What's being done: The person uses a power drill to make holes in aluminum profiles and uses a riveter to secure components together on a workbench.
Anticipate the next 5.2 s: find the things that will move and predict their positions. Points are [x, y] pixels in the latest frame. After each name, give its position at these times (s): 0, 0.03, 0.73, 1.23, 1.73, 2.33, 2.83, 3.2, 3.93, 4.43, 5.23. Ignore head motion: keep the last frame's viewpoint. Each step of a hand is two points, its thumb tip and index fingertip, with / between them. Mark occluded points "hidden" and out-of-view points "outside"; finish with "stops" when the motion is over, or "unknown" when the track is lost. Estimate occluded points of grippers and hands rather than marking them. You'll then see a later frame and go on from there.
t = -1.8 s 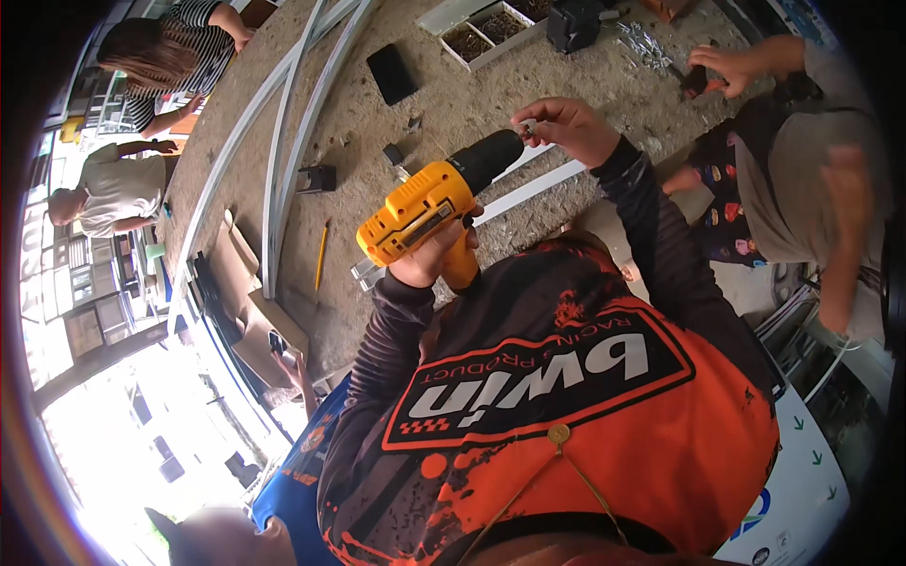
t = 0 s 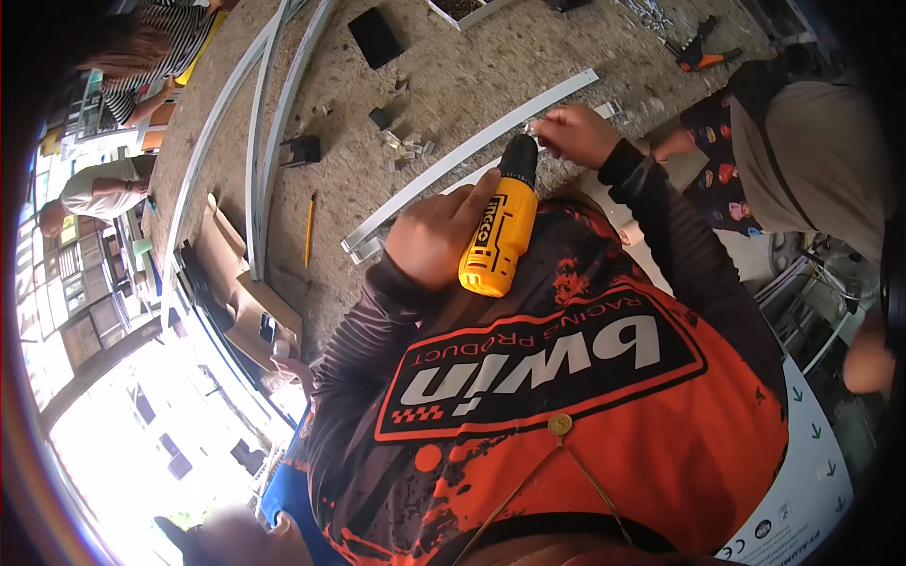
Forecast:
yellow cordless drill: [500, 226] [499, 227] [482, 216] [445, 208] [418, 206] [437, 217] [436, 217] [417, 205] [418, 144] [414, 136] [420, 133]
small metal bracket: [532, 129] [531, 129] [538, 125] [512, 94] [482, 71] [494, 81] [499, 80] [592, 63] [580, 81] stops
left hand: [479, 222]/[493, 169] [478, 221]/[493, 171] [495, 222]/[477, 167] [471, 217]/[441, 169] [453, 201]/[421, 158] [469, 217]/[422, 164] [462, 216]/[425, 163] [451, 203]/[414, 154] [437, 152]/[427, 130] [443, 141]/[431, 139] [451, 142]/[436, 139]
right hand: [531, 122]/[551, 147] [531, 120]/[551, 148] [535, 122]/[549, 149] [514, 97]/[525, 119] [485, 80]/[500, 81] [495, 87]/[501, 105] [500, 82]/[503, 109] [589, 69]/[585, 74] [579, 76]/[578, 73] [585, 75]/[581, 73] [591, 90]/[578, 74]

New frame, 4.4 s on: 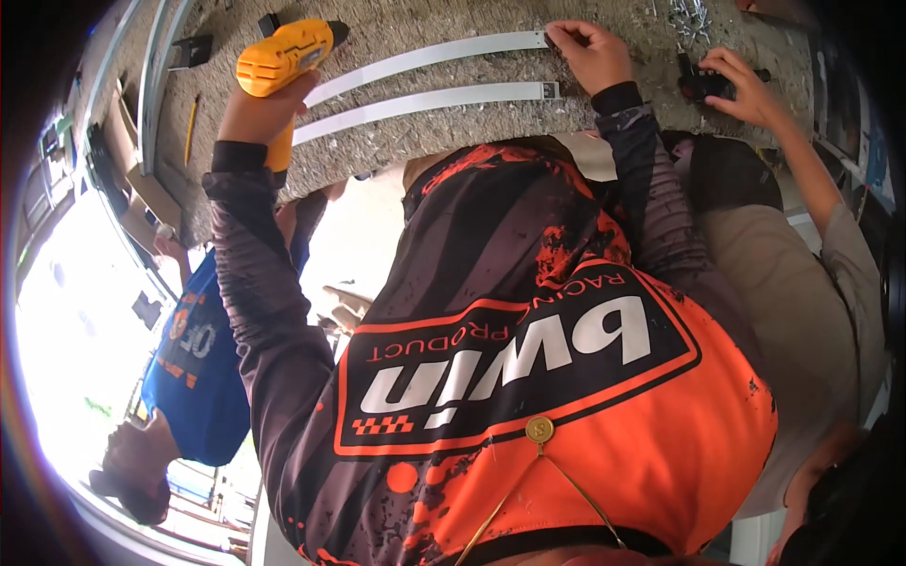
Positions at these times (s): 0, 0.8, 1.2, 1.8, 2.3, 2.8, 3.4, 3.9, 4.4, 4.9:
yellow cordless drill: [287, 62] [295, 59] [276, 76] [285, 139] [285, 139] [355, 58] [499, 14] [521, 3] [456, 35] [396, 75]
left hand: [317, 74]/[311, 63] [326, 76]/[316, 65] [313, 70]/[300, 45] [319, 66]/[312, 38] [322, 66]/[319, 31] [380, 80]/[368, 48] [521, 56]/[509, 39] [528, 40]/[524, 22] [583, 44]/[555, 31] [577, 46]/[552, 28]
right hand: [553, 33]/[552, 27] [549, 52]/[544, 28] [548, 52]/[546, 30] [549, 52]/[546, 35] [548, 48]/[547, 36] [546, 50]/[542, 31] [538, 50]/[537, 29] [533, 47]/[536, 26] [548, 45]/[548, 31] [551, 45]/[548, 27]

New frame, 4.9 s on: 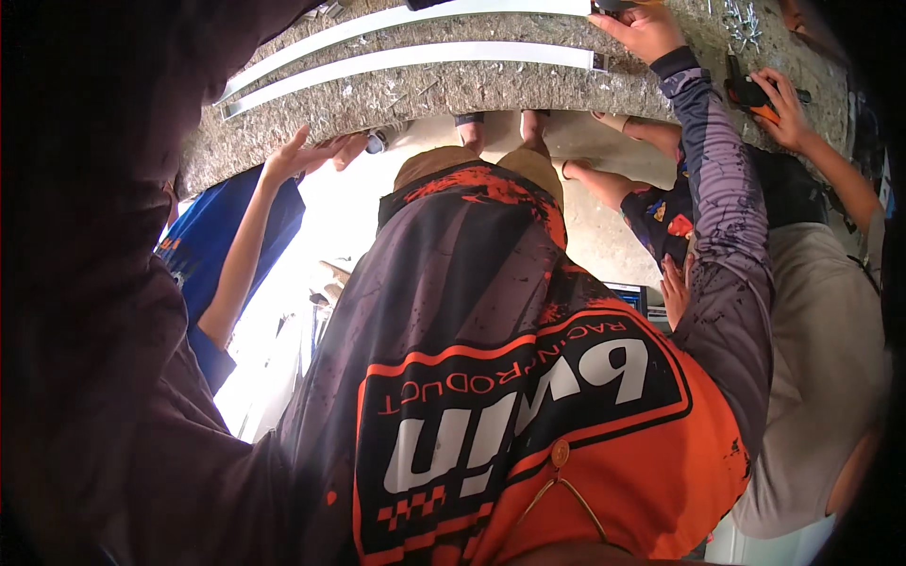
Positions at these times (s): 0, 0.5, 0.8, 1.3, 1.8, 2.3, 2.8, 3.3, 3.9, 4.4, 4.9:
yellow cordless drill: [428, 4] [420, 13] [429, 22] [425, 29] [422, 36] [424, 37] [428, 40] [419, 42] [424, 45] [435, 46] [431, 37]
left hand: outside [649, 9]/outside [648, 11]/outside [645, 7]/outside outside outside [644, 14]/outside [640, 10]/outside [641, 17]/outside [650, 24]/outside [634, 12]/outside

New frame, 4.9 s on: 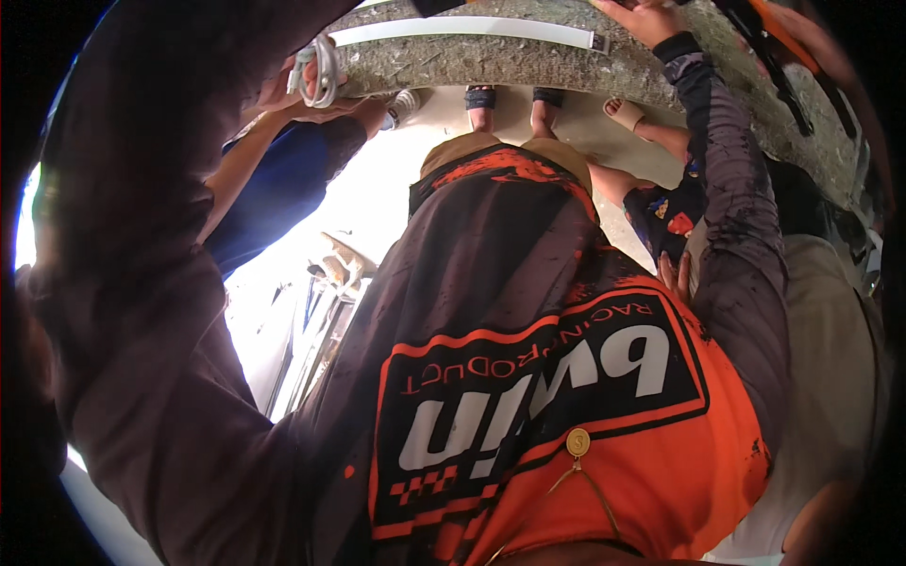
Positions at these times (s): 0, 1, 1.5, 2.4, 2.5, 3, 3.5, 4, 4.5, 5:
yellow cordless drill: [437, 6] [407, 135] [377, 85] [365, 74] [362, 72] [361, 74] [361, 69] [367, 67] [369, 80] [359, 77]
straight aluminum profile: [371, 3] [371, 3] [371, 3] [371, 3] [371, 3] [371, 3] [371, 3] [371, 3] [371, 3] outside
left hand: outside [451, 154]/[420, 71] [405, 99]/[392, 77] [391, 90]/[388, 83] [389, 90]/[388, 86] [388, 89]/[384, 83] [387, 88]/[386, 89] [389, 86]/[387, 81] [386, 102]/[383, 66] [373, 98]/[378, 59]
right hand: [599, 2]/outside [595, 2]/outside [604, 12]/outside outside outside outside [657, 4]/outside [687, 36]/[670, 6] [559, 43]/[577, 32] outside

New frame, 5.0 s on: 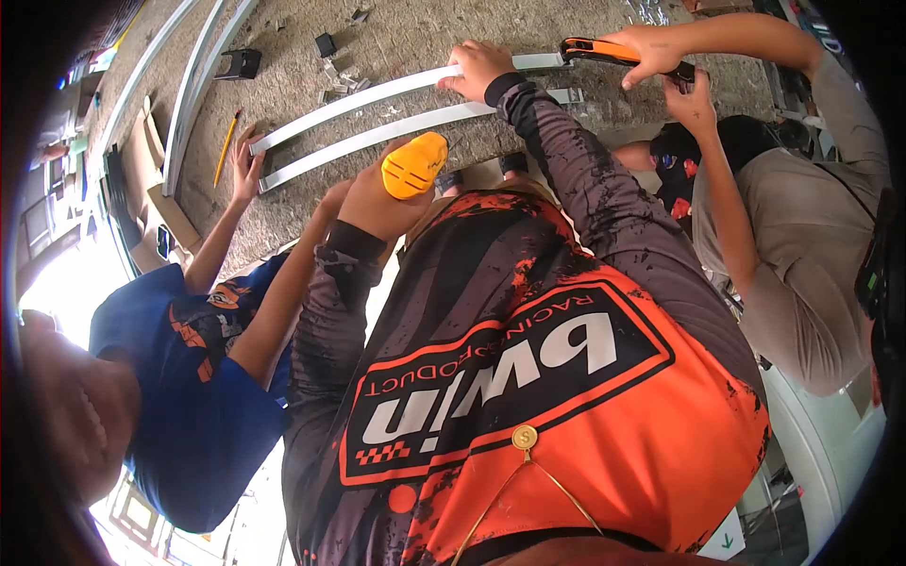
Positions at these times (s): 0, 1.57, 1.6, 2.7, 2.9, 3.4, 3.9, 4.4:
yellow cordless drill: [415, 166] [390, 91] [390, 89] [391, 85] [390, 84] [393, 80] [392, 80] [390, 66]
straight aluminum profile: [403, 83] [456, 59] stops
left hand: [433, 182]/[425, 148] [427, 107]/[416, 100] [426, 105]/[415, 99] [420, 96]/[408, 80] [420, 96]/[411, 90] [419, 97]/[410, 91] [418, 99]/[410, 92] [423, 91]/[411, 90]
right hand: [437, 86]/[454, 62] [559, 80]/[546, 54] [559, 79]/[546, 55] [555, 75]/[557, 58] [559, 77]/[556, 57] [565, 76]/[557, 59] [561, 75]/[557, 60] [568, 72]/[570, 55]

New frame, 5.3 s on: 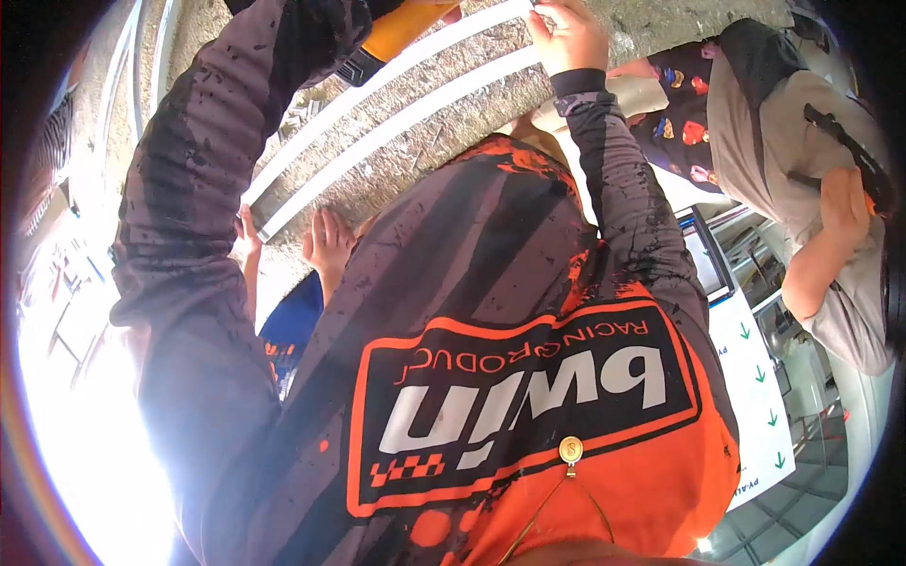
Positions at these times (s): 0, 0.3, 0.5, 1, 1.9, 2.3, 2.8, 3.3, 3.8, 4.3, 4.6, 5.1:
yellow cordless drill: [403, 28] [396, 19] [399, 9] [396, 6] [417, 7] [426, 5] [400, 26] [311, 6] [301, 88] outside outside outside
straight aluminum profile: [377, 79] [377, 79] [377, 79] [377, 79] [377, 79] [377, 79] [377, 79] [377, 79] [377, 79] [358, 92] [368, 84] [383, 74]
left hand: outside outside outside outside outside outside outside [344, 30]/[334, 27] [345, 21]/[337, 21] [366, 9]/[348, 11] [388, 9]/outside [370, 28]/[366, 11]
right hand: [532, 12]/[538, 8] [532, 10]/[539, 6] [535, 12]/[540, 7] [534, 10]/[539, 7] [530, 11]/[536, 7] [528, 11]/[533, 7] [520, 14]/[530, 3] [535, 19]/outside [527, 13]/outside [444, 66]/[436, 37] [434, 59]/[427, 30] [433, 55]/[431, 33]

